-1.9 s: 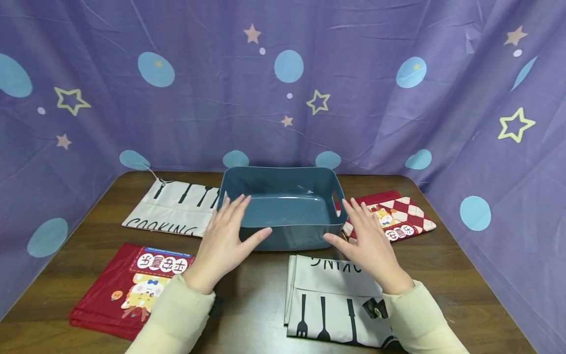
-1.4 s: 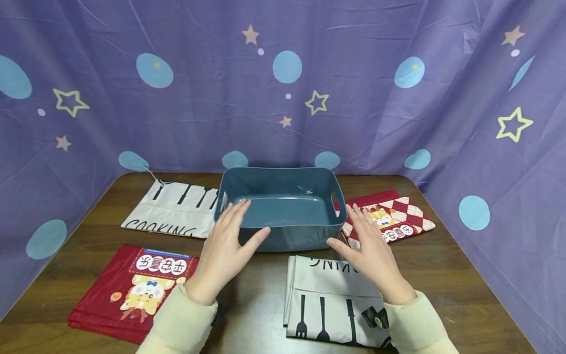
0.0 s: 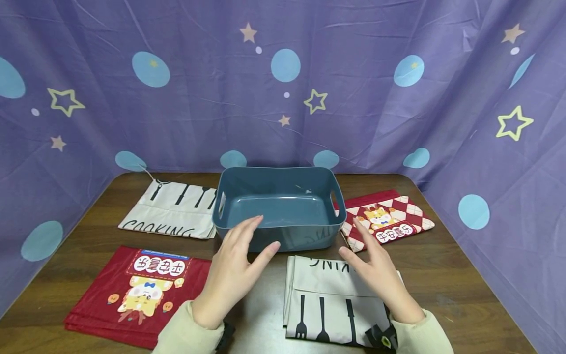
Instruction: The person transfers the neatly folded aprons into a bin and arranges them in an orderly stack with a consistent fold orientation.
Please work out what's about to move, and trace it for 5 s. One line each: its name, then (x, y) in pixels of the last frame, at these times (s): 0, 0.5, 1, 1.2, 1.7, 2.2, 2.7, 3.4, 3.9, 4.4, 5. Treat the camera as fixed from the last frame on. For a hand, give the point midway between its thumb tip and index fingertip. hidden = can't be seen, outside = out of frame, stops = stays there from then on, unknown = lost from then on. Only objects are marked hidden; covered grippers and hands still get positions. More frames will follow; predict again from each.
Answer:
left hand: (264, 232) (273, 242) (279, 252) (279, 253) (280, 255) (282, 258) (283, 258) (282, 262) (284, 265) (285, 267) (282, 274)
right hand: (341, 231) (347, 239) (350, 250) (350, 253) (354, 257) (361, 260) (368, 262) (378, 265) (388, 270) (394, 270) (393, 272)

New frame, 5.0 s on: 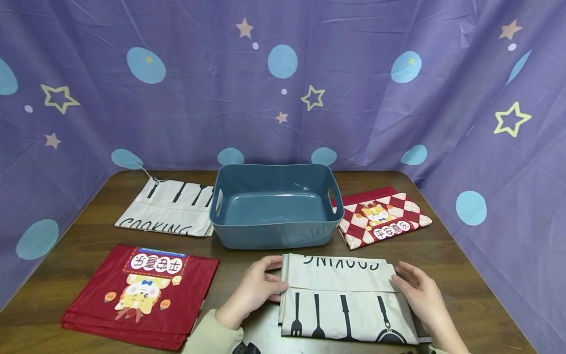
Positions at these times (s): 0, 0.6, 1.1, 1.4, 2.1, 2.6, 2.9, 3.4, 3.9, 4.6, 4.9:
folded white apron with black utensil print: (342, 297) (342, 297) (341, 297) (340, 297) (339, 297) (339, 297) (339, 297) (339, 295) (336, 292) (328, 289) (323, 288)
left hand: (279, 272) (279, 273) (282, 273) (282, 274) (285, 275) (287, 279) (287, 279) (285, 277) (280, 275) (269, 273) (263, 272)
right hand: (390, 269) (386, 273) (383, 272) (380, 275) (374, 277) (378, 276) (378, 275) (376, 270) (375, 267) (368, 262) (366, 259)

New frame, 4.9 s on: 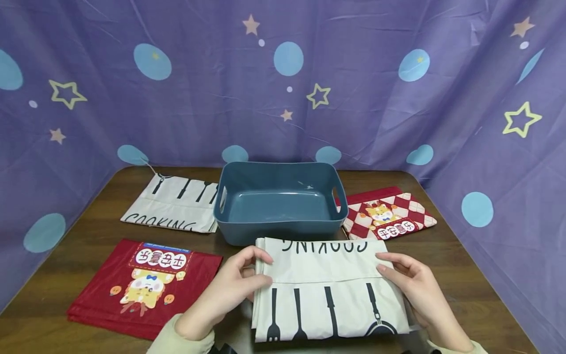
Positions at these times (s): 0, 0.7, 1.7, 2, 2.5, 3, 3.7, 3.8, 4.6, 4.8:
folded white apron with black utensil print: (326, 287) (319, 280) (310, 259) (308, 255) (307, 244) (304, 234) (301, 226) (300, 224) (295, 214) (294, 211)
left hand: (266, 270) (254, 262) (241, 244) (241, 239) (241, 226) (240, 216) (236, 208) (235, 206) (232, 200) (231, 197)
right hand: (369, 259) (366, 251) (358, 230) (355, 224) (352, 215) (351, 211) (345, 204) (345, 202) (341, 193) (341, 191)

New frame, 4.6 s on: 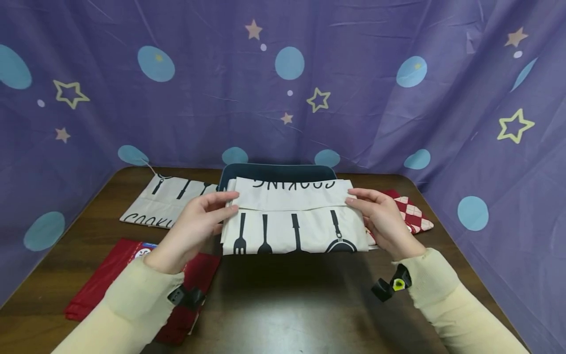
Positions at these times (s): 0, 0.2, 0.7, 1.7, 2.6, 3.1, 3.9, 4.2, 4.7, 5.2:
folded white apron with black utensil print: (294, 214) (294, 211) (290, 205) (288, 193) (285, 189) (282, 192) (280, 193) (279, 212) stops
left hand: (232, 200) (232, 197) (230, 189) (232, 178) (228, 161) (216, 155) (214, 155) (209, 152) (205, 156) (200, 158)
right hand: (340, 194) (339, 193) (338, 186) (333, 175) (326, 171) (325, 168) (328, 164) stops

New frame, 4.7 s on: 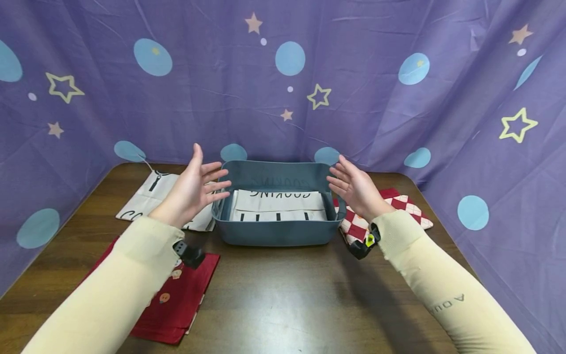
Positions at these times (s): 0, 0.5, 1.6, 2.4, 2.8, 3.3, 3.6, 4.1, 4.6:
left hand: (203, 154) (198, 156) (188, 162) (180, 175) (176, 183) (177, 203) (176, 209) (174, 217) (169, 224)
right hand: (333, 161) (332, 163) (313, 170) (292, 188) (283, 200) (278, 215) (275, 223) (275, 230) (268, 241)

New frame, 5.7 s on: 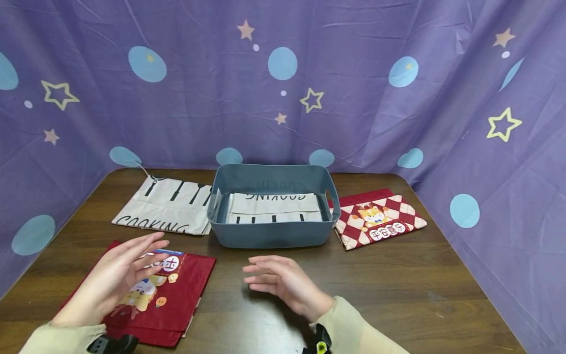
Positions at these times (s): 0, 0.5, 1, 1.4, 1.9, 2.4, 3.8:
left hand: (149, 238) (138, 240) (130, 242) (124, 239) (121, 240) (110, 244) (92, 246)
right hand: (246, 262) (241, 270) (235, 273) (232, 275) (227, 278) (224, 280) (218, 283)

